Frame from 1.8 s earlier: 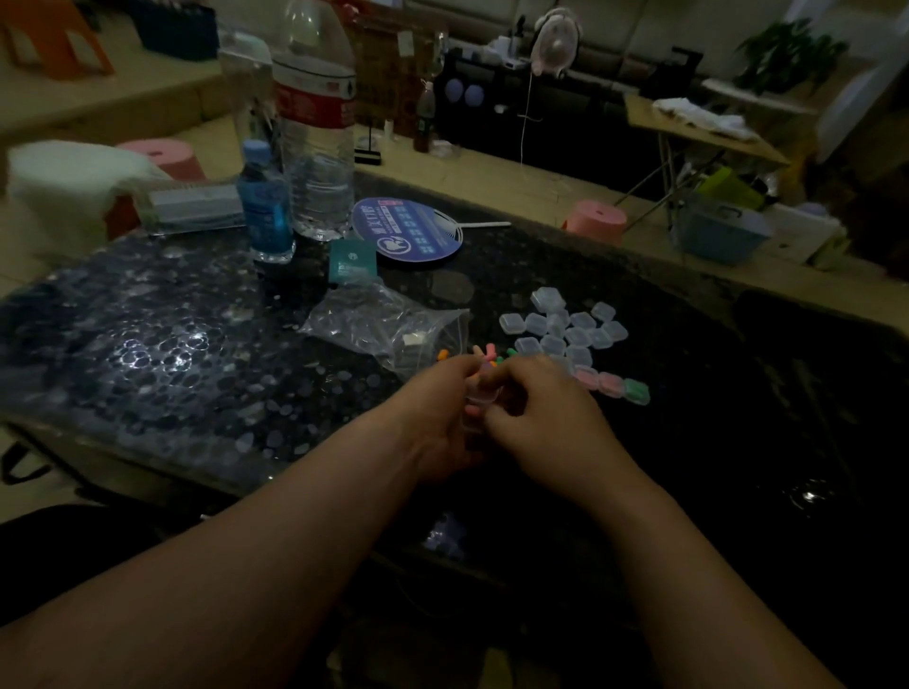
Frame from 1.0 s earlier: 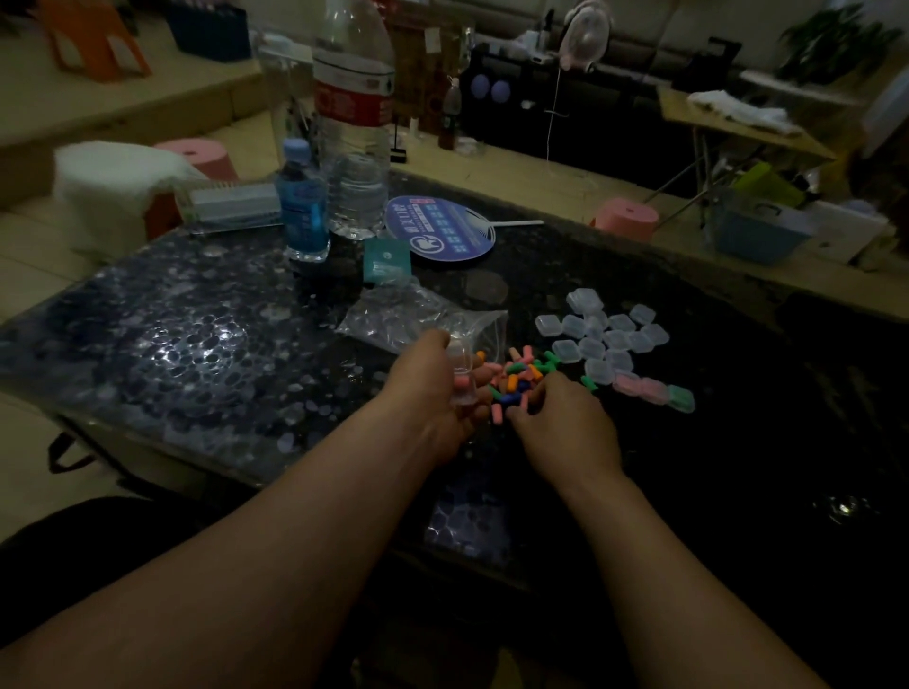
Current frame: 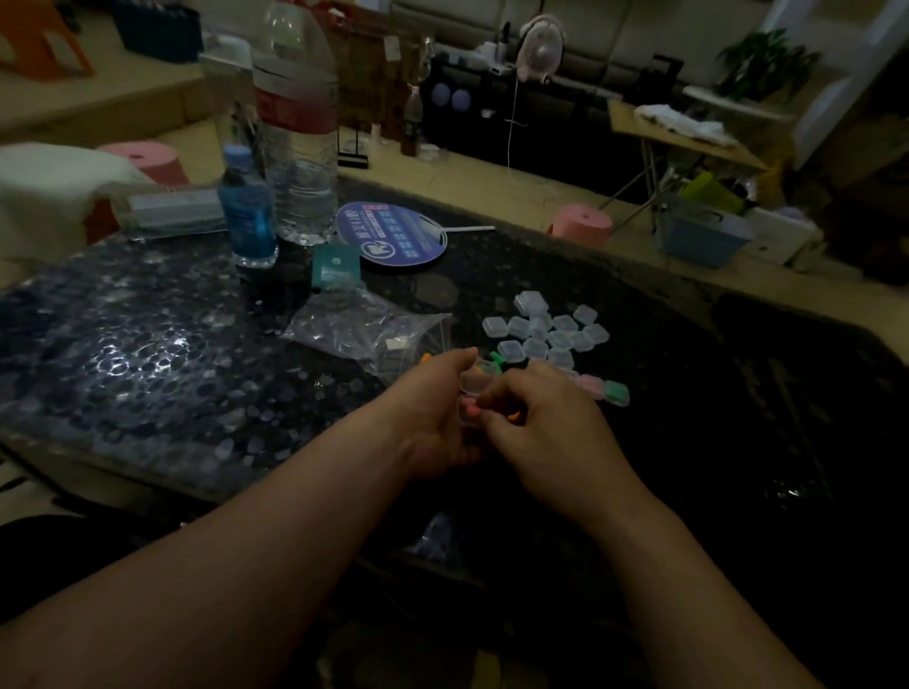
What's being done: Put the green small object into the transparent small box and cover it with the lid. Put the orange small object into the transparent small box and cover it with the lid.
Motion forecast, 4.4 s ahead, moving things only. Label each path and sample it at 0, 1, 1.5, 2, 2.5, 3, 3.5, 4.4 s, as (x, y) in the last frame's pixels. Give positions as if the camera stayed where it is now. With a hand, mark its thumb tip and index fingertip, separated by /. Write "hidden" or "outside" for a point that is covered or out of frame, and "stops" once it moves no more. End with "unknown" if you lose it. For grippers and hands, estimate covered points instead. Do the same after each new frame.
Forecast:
small transparent box: (473, 401) (489, 395) (505, 392) (513, 405) (554, 427) (656, 412) (634, 400) hidden
pink earplug: (467, 402) (484, 392) hidden hidden hidden hidden hidden hidden
pink earplug: (474, 412) (491, 401) hidden hidden hidden hidden hidden hidden
left hand: (480, 358)/(508, 382) (499, 357)/(531, 374) (516, 394)/(543, 386) (520, 411)/(528, 384) (557, 429)/(585, 425) (565, 392)/(579, 397) (545, 369)/(552, 365) (485, 335)/(490, 333)
right hand: (478, 410)/(482, 410) (480, 410)/(491, 388) (499, 404)/(511, 365) (517, 399)/(500, 401) (541, 431)/(540, 402) (653, 423)/(663, 404) (633, 409)/(649, 376) (531, 369)/(540, 363)

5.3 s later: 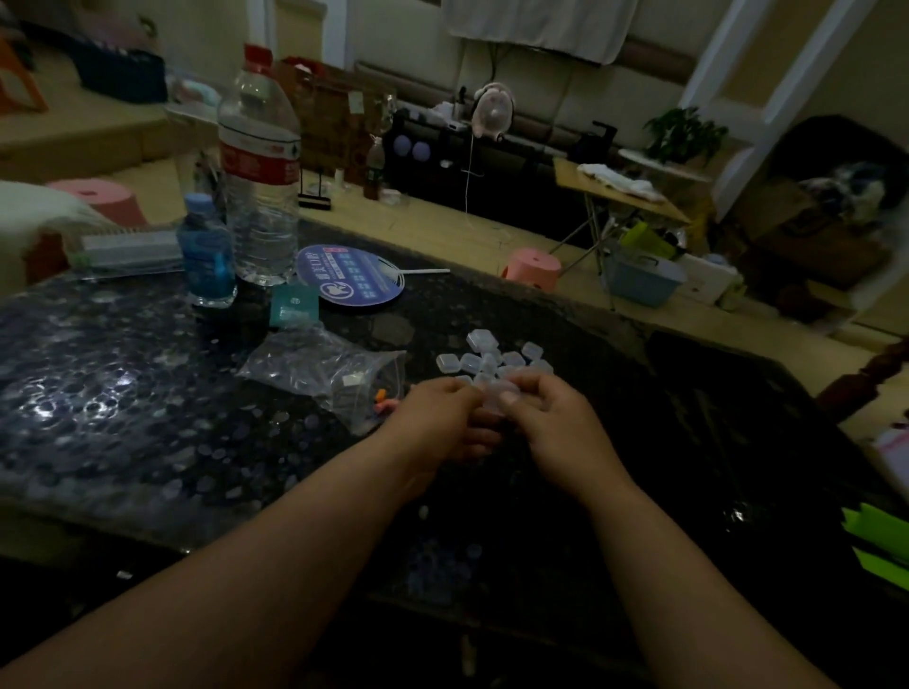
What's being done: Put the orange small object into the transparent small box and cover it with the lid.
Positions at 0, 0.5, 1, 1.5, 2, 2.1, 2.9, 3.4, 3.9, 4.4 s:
small transparent box: (498, 395) (504, 448) (512, 447) (521, 447) (517, 465) (516, 465) (515, 463) (511, 481) (424, 456) (394, 449)
left hand: (480, 389)/(498, 400) (508, 440)/(513, 443) (517, 443)/(513, 437) (523, 454)/(524, 439) (521, 476)/(532, 451) (518, 479)/(532, 453) (508, 449)/(528, 447) (509, 519)/(527, 499) (428, 409)/(455, 446) (393, 403)/(422, 431)
right hand: (508, 389)/(499, 376) (492, 441)/(490, 419) (523, 432)/(502, 433) (522, 435)/(498, 442) (515, 452)/(495, 463) (513, 453)/(495, 464) (524, 451)/(499, 457) (525, 444)/(505, 456) (507, 413)/(490, 416) (461, 441)/(481, 453)

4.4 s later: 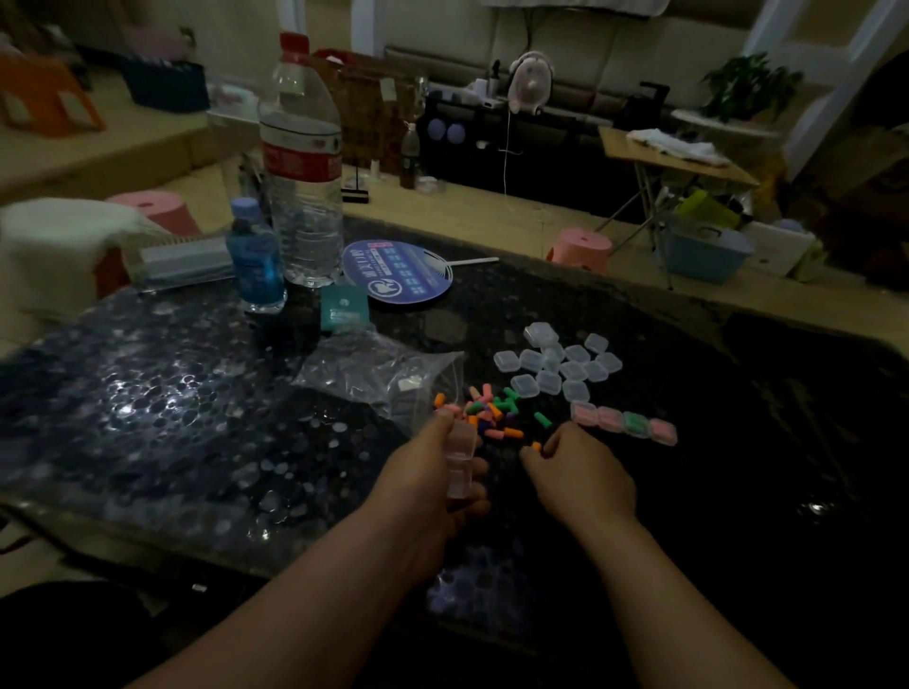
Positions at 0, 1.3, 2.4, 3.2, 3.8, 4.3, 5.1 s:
small transparent box: (459, 460) (500, 474) (459, 459) (525, 469) (523, 470) (527, 468) (548, 475)
orange earplug: (535, 448) (498, 486) (456, 466) (495, 471) (525, 475) (528, 472) hidden
orange earplug: (513, 432) (513, 432) (519, 433) (519, 488) (521, 486) (525, 479) hidden
left hand: (455, 411)/(487, 439) (504, 450)/(528, 449) (450, 414)/(481, 437) (521, 438)/(543, 442) (520, 426)/(541, 440) (525, 438)/(542, 440) (548, 468)/(557, 457)
right hand: (527, 445)/(549, 458) (507, 484)/(498, 465) (521, 436)/(525, 437) (529, 494)/(530, 489) (548, 462)/(561, 426) (524, 495)/(528, 451) (534, 486)/(540, 448)

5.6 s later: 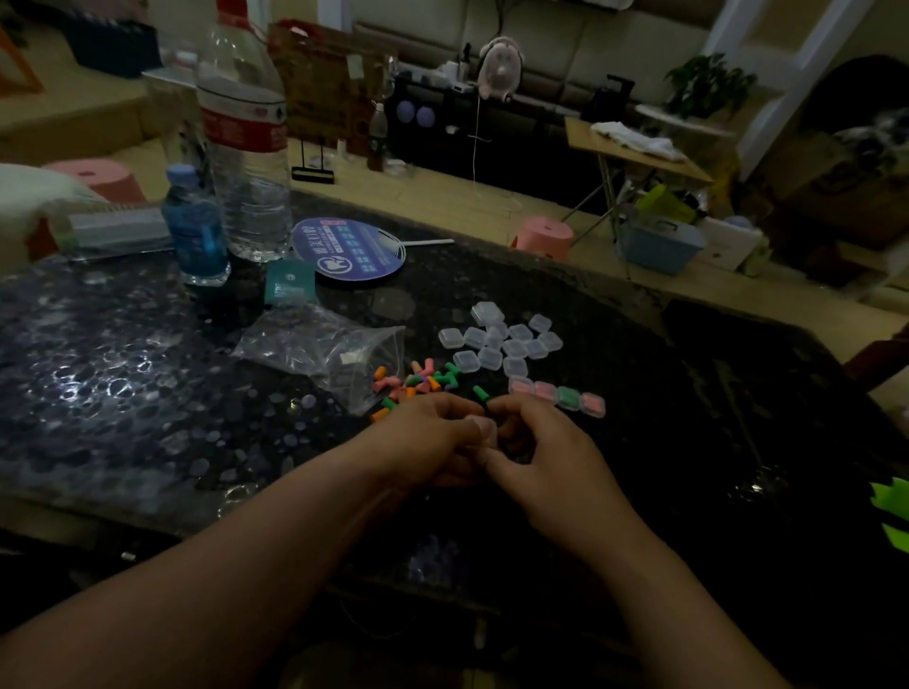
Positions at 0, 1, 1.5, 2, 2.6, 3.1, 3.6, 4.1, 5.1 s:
small transparent box: (481, 433) (521, 407) stops
small transparent box: (514, 367) (514, 367) (514, 367) (511, 366) (514, 404) (488, 421) (503, 432) (494, 441) (484, 441)
left hand: (490, 428)/(494, 422) (477, 395)/(485, 410) (453, 355)/(465, 378) (409, 325)/(429, 340) (518, 427)/(513, 383) (484, 408)/(494, 419) (501, 443)/(508, 424) (493, 456)/(510, 435) (473, 472)/(490, 449)
right hand: (478, 443)/(485, 410) (518, 408)/(519, 389) (540, 376)/(551, 363) (511, 361)/(530, 358) (519, 398)/(504, 391) (485, 436)/(492, 400) (505, 423)/(492, 430) (490, 434)/(488, 435) (512, 408)/(499, 410)

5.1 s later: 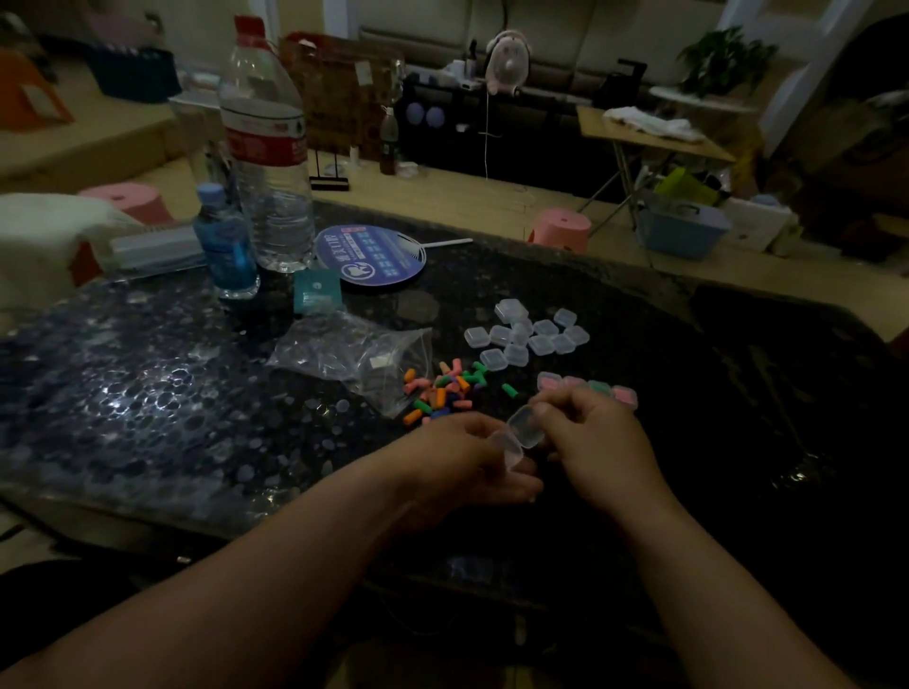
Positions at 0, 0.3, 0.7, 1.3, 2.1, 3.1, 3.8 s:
small transparent box: (516, 438) (508, 452) (471, 466) (404, 433) (411, 432) (383, 419) (375, 415)
pink earplug: (462, 403) (462, 403) (462, 403) (462, 403) (478, 407) (382, 428) (373, 422)
left hand: (506, 469)/(522, 445) (520, 453)/(529, 459) (477, 422)/(498, 460) (396, 402)/(430, 414) (398, 381)/(434, 418) (369, 367)/(408, 397) (359, 364)/(399, 393)
right hand: (542, 403)/(528, 406) (524, 415)/(508, 411) (487, 424)/(471, 421) (477, 408)/(477, 395) (480, 408)/(487, 408) (480, 404)/(478, 404) (431, 423)/(444, 439)

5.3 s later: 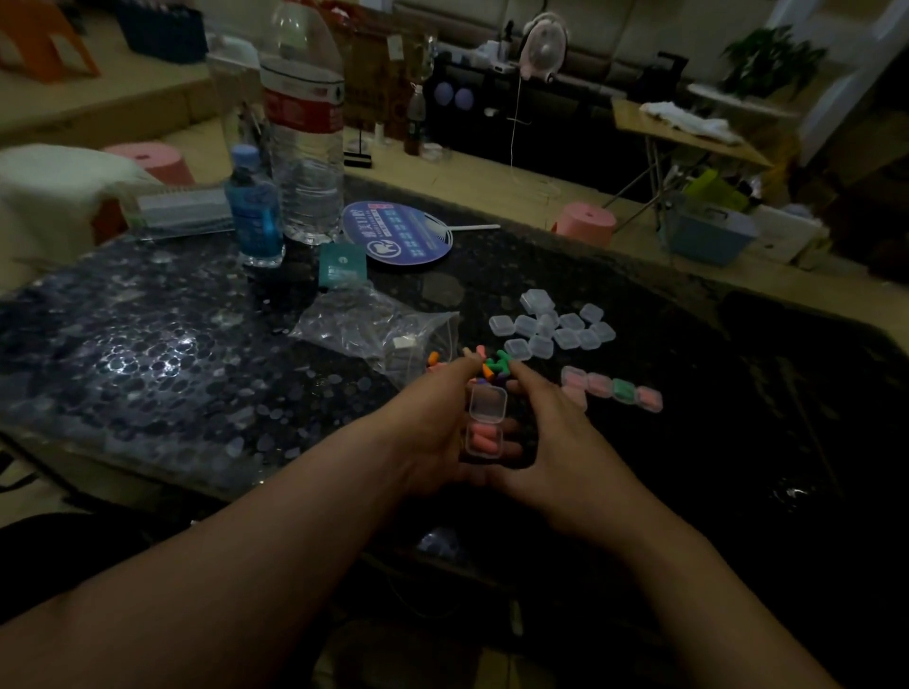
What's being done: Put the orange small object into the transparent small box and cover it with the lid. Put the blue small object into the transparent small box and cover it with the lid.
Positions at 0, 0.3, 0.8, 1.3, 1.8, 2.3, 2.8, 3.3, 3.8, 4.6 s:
small transparent box: (486, 422) (485, 421) (490, 414) (505, 416) (497, 398) (551, 403) (591, 413) (646, 416) (602, 408) hidden
left hand: (485, 356)/(519, 397) (481, 347)/(510, 391) (488, 404)/(513, 387) (510, 414)/(525, 409) (504, 398)/(517, 404) (553, 406)/(573, 405) (588, 392)/(600, 397) (525, 358)/(538, 359) (518, 361)/(529, 355) (458, 327)/(474, 322)
right hand: (464, 473)/(503, 357) (479, 454)/(489, 378) (486, 425)/(487, 386) (487, 427)/(498, 397) (498, 430)/(519, 389) (549, 419)/(563, 414) (580, 413)/(595, 414) (642, 403)/(661, 421) (596, 408)/(620, 418) (575, 364)/(572, 349)

